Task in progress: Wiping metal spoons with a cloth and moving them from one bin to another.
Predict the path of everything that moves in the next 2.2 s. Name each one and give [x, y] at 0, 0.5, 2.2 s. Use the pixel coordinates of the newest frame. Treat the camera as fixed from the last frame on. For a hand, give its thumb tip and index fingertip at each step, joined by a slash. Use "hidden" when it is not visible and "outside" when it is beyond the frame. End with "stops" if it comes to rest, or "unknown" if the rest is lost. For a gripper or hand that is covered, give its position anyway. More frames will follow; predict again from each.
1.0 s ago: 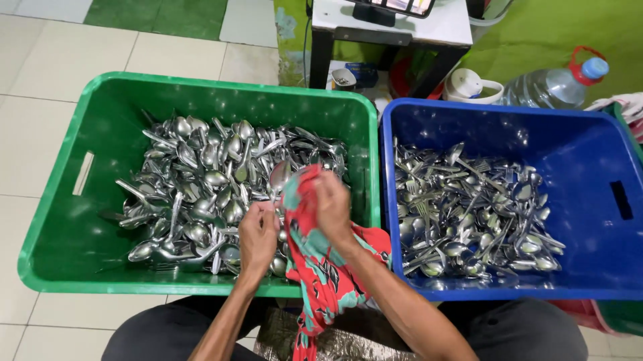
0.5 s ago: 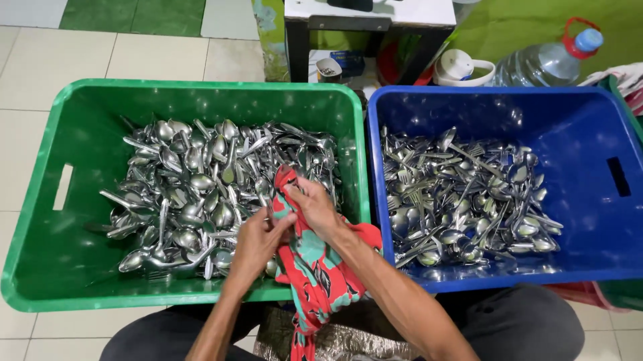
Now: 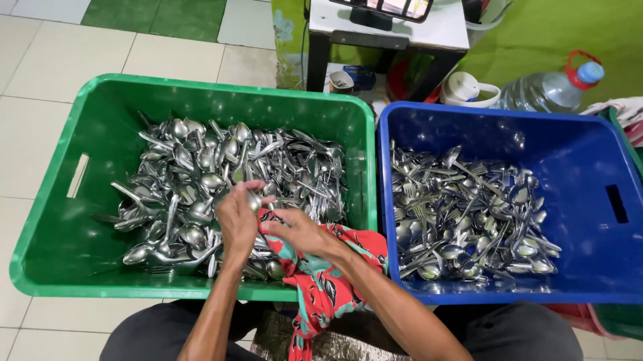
red and teal patterned cloth: [323, 273] [333, 262] [320, 278]
left hand: [237, 182]/[261, 183] [219, 190]/[220, 180] [356, 197]/[356, 161]
right hand: [269, 226]/[272, 235] [272, 236]/[274, 238] [316, 183]/[312, 165]

